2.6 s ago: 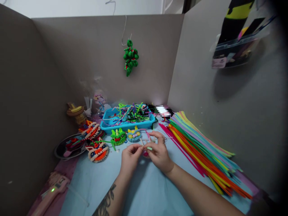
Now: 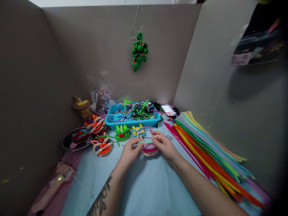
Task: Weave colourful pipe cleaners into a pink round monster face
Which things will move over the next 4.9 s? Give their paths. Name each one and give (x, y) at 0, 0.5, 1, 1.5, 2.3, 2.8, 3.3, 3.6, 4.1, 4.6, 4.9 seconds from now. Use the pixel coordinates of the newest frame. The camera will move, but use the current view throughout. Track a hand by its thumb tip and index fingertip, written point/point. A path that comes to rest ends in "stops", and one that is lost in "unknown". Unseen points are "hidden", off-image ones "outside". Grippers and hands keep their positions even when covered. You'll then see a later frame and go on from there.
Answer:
pink woven pipe cleaner monster face: (150, 148) (147, 146) (146, 145) (148, 144) (143, 138) (145, 143) (146, 144) (145, 145) (146, 142) stops
left hand: (143, 144)/(144, 142) (142, 144)/(146, 144) (143, 144)/(147, 145) (143, 142)/(140, 139) (139, 141)/(138, 140) (143, 147)/(143, 147) (143, 146)/(142, 143) (143, 145)/(141, 141) (144, 147)/(146, 145) stops
right hand: (151, 139)/(152, 143) (149, 140)/(151, 144) (149, 142)/(150, 144) (158, 133)/(157, 130) (153, 141)/(152, 136) (148, 145)/(146, 145) (149, 146)/(147, 148) (150, 146)/(148, 148) (151, 144)/(149, 144) stops

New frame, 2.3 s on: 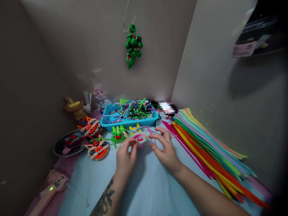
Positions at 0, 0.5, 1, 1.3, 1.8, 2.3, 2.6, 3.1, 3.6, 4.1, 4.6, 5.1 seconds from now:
pink woven pipe cleaner monster face: (141, 139) (143, 145) (143, 146) (143, 147) (144, 144) (144, 143) (145, 142) (144, 142) (145, 144) (144, 143) (144, 146) (145, 149)
left hand: (136, 143)/(135, 142) (141, 149)/(141, 149) (141, 148)/(140, 145) (140, 147)/(138, 143) (142, 149)/(144, 147) (142, 148)/(142, 145) (142, 149)/(144, 145) (143, 150)/(144, 146) (144, 149)/(143, 145) (143, 147)/(144, 143) (142, 145)/(140, 140) (142, 147)/(140, 138)
right hand: (151, 143)/(149, 137) (146, 147)/(143, 147) (147, 148)/(145, 150) (148, 148)/(146, 150) (149, 145)/(147, 146) (149, 145)/(147, 146) (148, 145)/(146, 147) (147, 146)/(145, 148) (149, 145)/(143, 140) (150, 145)/(147, 146) (148, 149)/(145, 152) (148, 146)/(147, 150)

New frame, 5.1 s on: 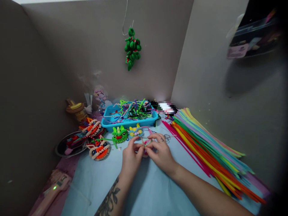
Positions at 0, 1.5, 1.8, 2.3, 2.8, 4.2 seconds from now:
left hand: (142, 147)/(140, 138) (145, 147)/(142, 144) (145, 146)/(143, 145) (144, 147)/(142, 146) (144, 147)/(143, 143) (142, 148)/(143, 143)
right hand: (148, 146)/(147, 150) (148, 143)/(146, 145) (147, 143)/(146, 145) (149, 142)/(147, 142) (148, 144)/(147, 147) (191, 130)/(187, 129)

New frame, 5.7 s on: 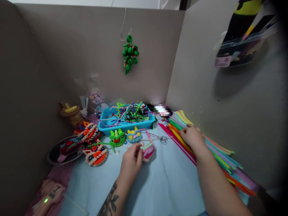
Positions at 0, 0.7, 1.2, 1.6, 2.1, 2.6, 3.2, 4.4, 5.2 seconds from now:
bundle of long colourful pipe cleaners: (199, 149) (197, 150) (197, 151) (201, 152) (196, 132) (192, 145) (190, 145) (187, 149) (189, 150)
right hand: (182, 132)/(182, 134) (169, 154)/(169, 146) (187, 153)/(189, 155) (194, 160)/(187, 150) (204, 140)/(193, 132) (191, 141)/(189, 134) (202, 136)/(199, 132) (191, 130)/(189, 130) (206, 114)/(203, 113)

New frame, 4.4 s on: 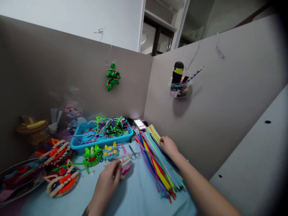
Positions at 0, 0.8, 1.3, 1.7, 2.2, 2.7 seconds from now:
pink woven pipe cleaner monster face: (126, 167) (126, 166) (126, 166) (122, 166) (118, 166) (119, 166)
bundle of long colourful pipe cleaners: (158, 159) (159, 159) (163, 157) stops
pale yellow pipe cleaner: hidden (166, 130) (146, 148) (153, 151) (115, 150) (114, 157)
left hand: (119, 167)/(121, 164) (119, 167)/(121, 163) (119, 167)/(121, 164) (115, 165)/(118, 161) (112, 163)/(113, 162) (115, 162)/(113, 159)
right hand: (162, 142)/(161, 143) (171, 128)/(170, 128) (148, 165)/(145, 153) (154, 156)/(150, 147) (124, 154)/(118, 146) (124, 157)/(119, 157)

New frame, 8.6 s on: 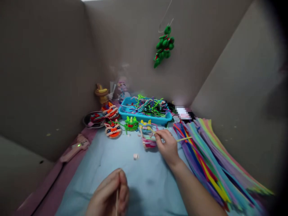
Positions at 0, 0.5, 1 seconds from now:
pale pink wired earbud: (136, 157) (112, 179) hidden
left hand: (120, 179)/(121, 189) (133, 206)/(135, 215) (136, 154)/(139, 148)

